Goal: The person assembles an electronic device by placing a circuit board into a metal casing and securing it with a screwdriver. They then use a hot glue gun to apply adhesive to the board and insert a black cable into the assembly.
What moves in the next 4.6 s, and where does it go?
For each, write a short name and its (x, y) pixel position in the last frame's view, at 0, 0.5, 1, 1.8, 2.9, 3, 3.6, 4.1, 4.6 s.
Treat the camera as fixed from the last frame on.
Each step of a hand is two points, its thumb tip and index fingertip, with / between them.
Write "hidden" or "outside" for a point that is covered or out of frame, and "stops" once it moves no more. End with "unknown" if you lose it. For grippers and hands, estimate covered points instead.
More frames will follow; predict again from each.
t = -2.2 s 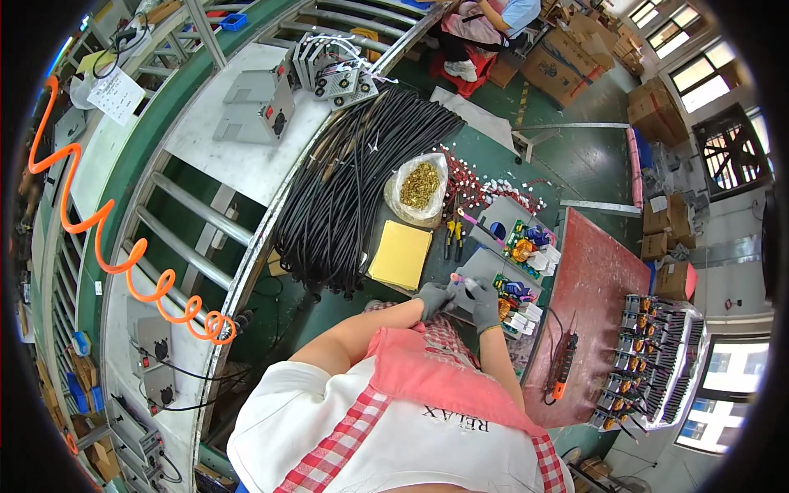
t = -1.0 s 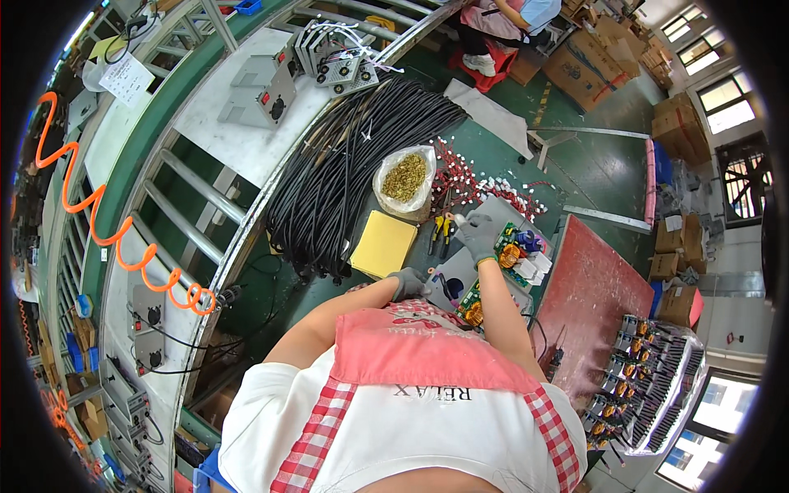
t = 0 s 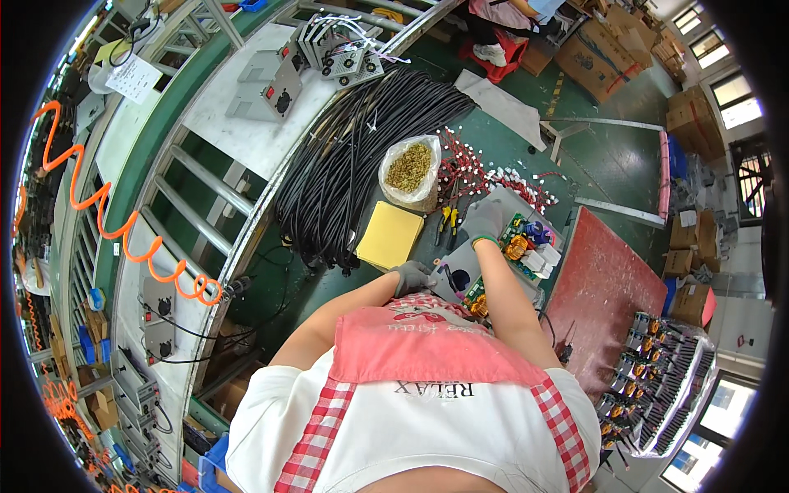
red wire with white connectors: hidden hidden hidden hidden hidden hidden (486, 216) (491, 222) (533, 197)
red wire with white connectors: hidden hidden hidden hidden hidden hidden (473, 214) (479, 225) (422, 229)
left hand: (436, 283)/(436, 281) (434, 283)/(432, 282) (431, 284)/(429, 280) (422, 291)/(412, 286) (423, 287)/(418, 276) (420, 286)/(415, 275) (478, 227)/(482, 234) (485, 240)/(484, 242) (430, 244)/(434, 245)
right hand: (475, 205)/(479, 206) (475, 205)/(481, 200) (474, 204)/(477, 200) (513, 193)/(516, 189) (546, 170)/(542, 171) (560, 167)/(553, 167) (490, 278)/(483, 267) (501, 215)/(499, 197) (540, 199)/(538, 188)

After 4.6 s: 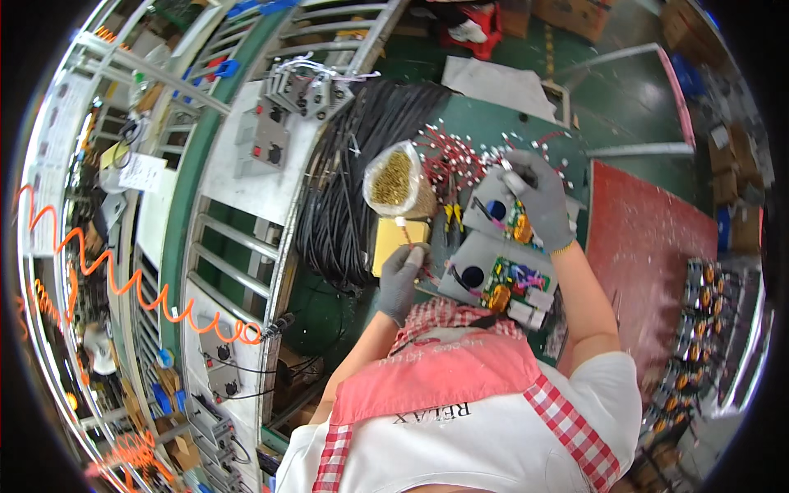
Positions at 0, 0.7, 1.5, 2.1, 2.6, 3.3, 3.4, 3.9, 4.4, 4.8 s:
red wire with white connectors: (408, 239) (391, 270) (401, 263) (423, 261) (448, 272) hidden hidden hidden hidden hidden
left hand: (418, 251)/(426, 250) (399, 281)/(409, 281) (409, 274)/(417, 274) (429, 276)/(439, 277) (437, 305)/(444, 296) (397, 306)/(406, 303) (402, 306)/(410, 303) (430, 291)/(435, 291) (435, 277)/(439, 279) (418, 286)/(420, 289)
right hand: (510, 174)/(508, 162) (520, 204)/(518, 201) (503, 204)/(499, 200) (444, 250)/(444, 235) (457, 266)/(452, 250) (509, 278)/(511, 273) (508, 278)/(509, 274) (497, 280)/(497, 277) (457, 185)/(452, 180) (448, 179)/(450, 179)

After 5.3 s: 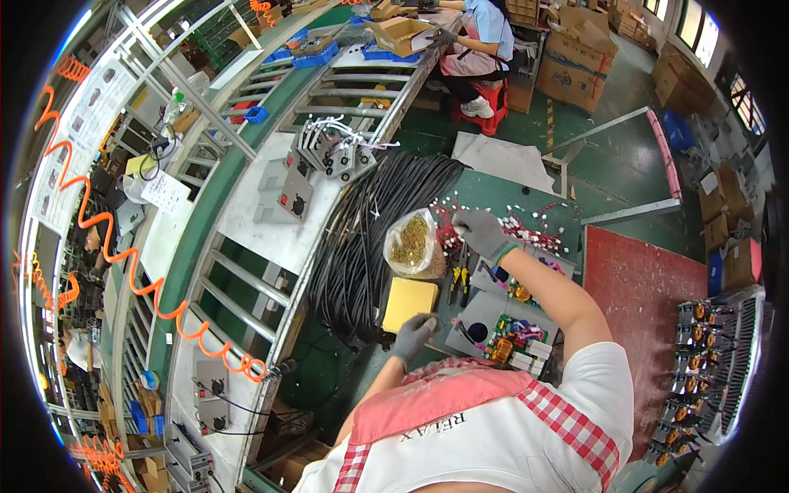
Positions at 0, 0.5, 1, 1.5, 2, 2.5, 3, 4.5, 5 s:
red wire with white connectors: hidden (441, 337) (432, 349) hidden hidden hidden hidden (494, 323) (494, 323)
red wire with white connectors: hidden (417, 303) (411, 337) (406, 366) (409, 365) (416, 360) (432, 352) hidden hidden
left hand: (434, 320)/(437, 319) (431, 324)/(432, 319) (436, 364)/(433, 355) (411, 372)/(407, 366) (411, 372)/(408, 366) (419, 368)/(416, 363) (437, 361)/(437, 355) (439, 352)/(441, 349) (436, 350)/(438, 347)
right hand: (461, 228)/(458, 223) (441, 338)/(442, 330) (437, 339)/(435, 321) (501, 343)/(502, 340) (498, 344)/(499, 340) (500, 343)/(500, 340) (439, 355)/(436, 346) (513, 294)/(512, 290) (518, 288)/(516, 284)

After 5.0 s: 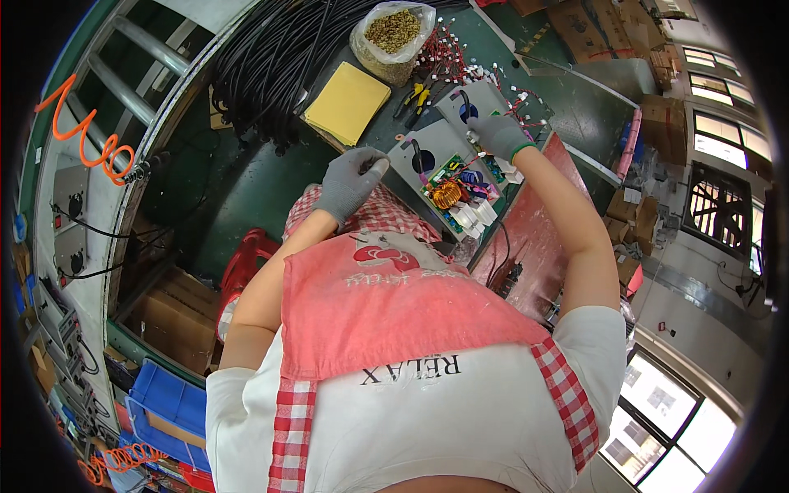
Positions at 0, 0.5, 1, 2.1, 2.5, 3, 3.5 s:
grey metal casing with circuit board: (446, 176) (446, 176) (446, 176) (446, 176) (443, 179) (411, 176) (224, 264)
grey metal casing with circuit board: (483, 123) (483, 123) (483, 123) (483, 123) (483, 123) (488, 135) (474, 148)
left hand: (383, 164)/(382, 160) (379, 162)/(378, 159) (373, 164)/(373, 162) (417, 212)/(418, 213) (425, 212)/(427, 215) (374, 200)/(385, 185) (234, 267)/(233, 262)
right hand: (481, 139)/(478, 134) (488, 137)/(481, 133) (482, 139)/(479, 134) (574, 151)/(576, 142) (529, 171)/(526, 167) (523, 142)/(517, 148) (520, 122)/(526, 113)

